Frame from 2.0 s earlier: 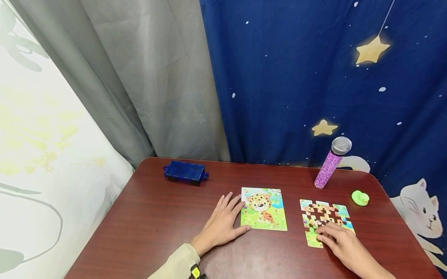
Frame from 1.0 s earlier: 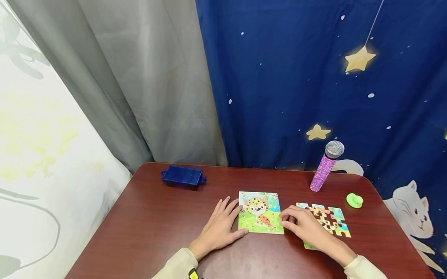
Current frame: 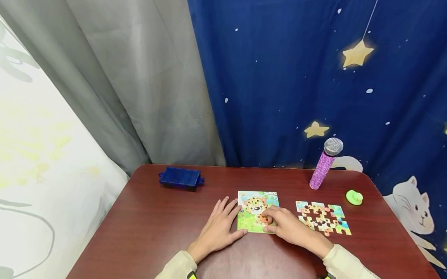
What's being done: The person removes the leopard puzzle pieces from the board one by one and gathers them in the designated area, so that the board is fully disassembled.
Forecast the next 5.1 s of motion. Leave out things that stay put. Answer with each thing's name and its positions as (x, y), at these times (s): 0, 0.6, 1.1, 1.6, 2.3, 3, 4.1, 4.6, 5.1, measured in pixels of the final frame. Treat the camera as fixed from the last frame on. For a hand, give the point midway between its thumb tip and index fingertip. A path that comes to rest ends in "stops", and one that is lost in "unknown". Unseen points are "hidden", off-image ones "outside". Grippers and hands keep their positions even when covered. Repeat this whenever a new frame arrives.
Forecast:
puzzle edge piece with leopard legs and grass: (259, 226) (259, 225) (259, 225) (259, 223) (294, 215) (317, 222) (331, 242) stops
right hand: (258, 224) (258, 226) (260, 225) (263, 219) (296, 212) (322, 219) (333, 238) stops

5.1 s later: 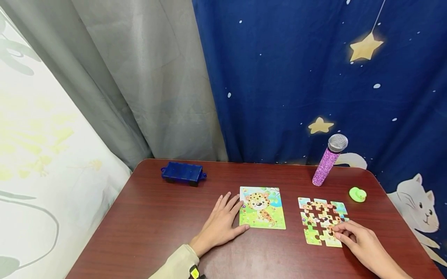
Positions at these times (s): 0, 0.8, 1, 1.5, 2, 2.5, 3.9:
right hand: (332, 234) (332, 235) (331, 234) (308, 224) (285, 220) (274, 217) (269, 219)

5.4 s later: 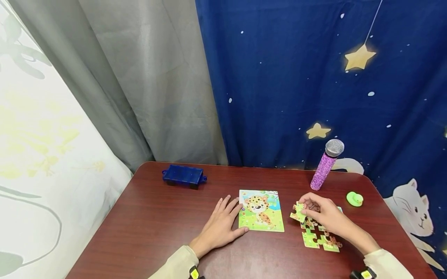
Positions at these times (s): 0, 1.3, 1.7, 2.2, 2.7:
green grass corner puzzle piece: (299, 213) (336, 221) (338, 224) (346, 235) (353, 246)
right hand: (297, 208) (333, 215) (335, 217) (342, 226) (348, 237)

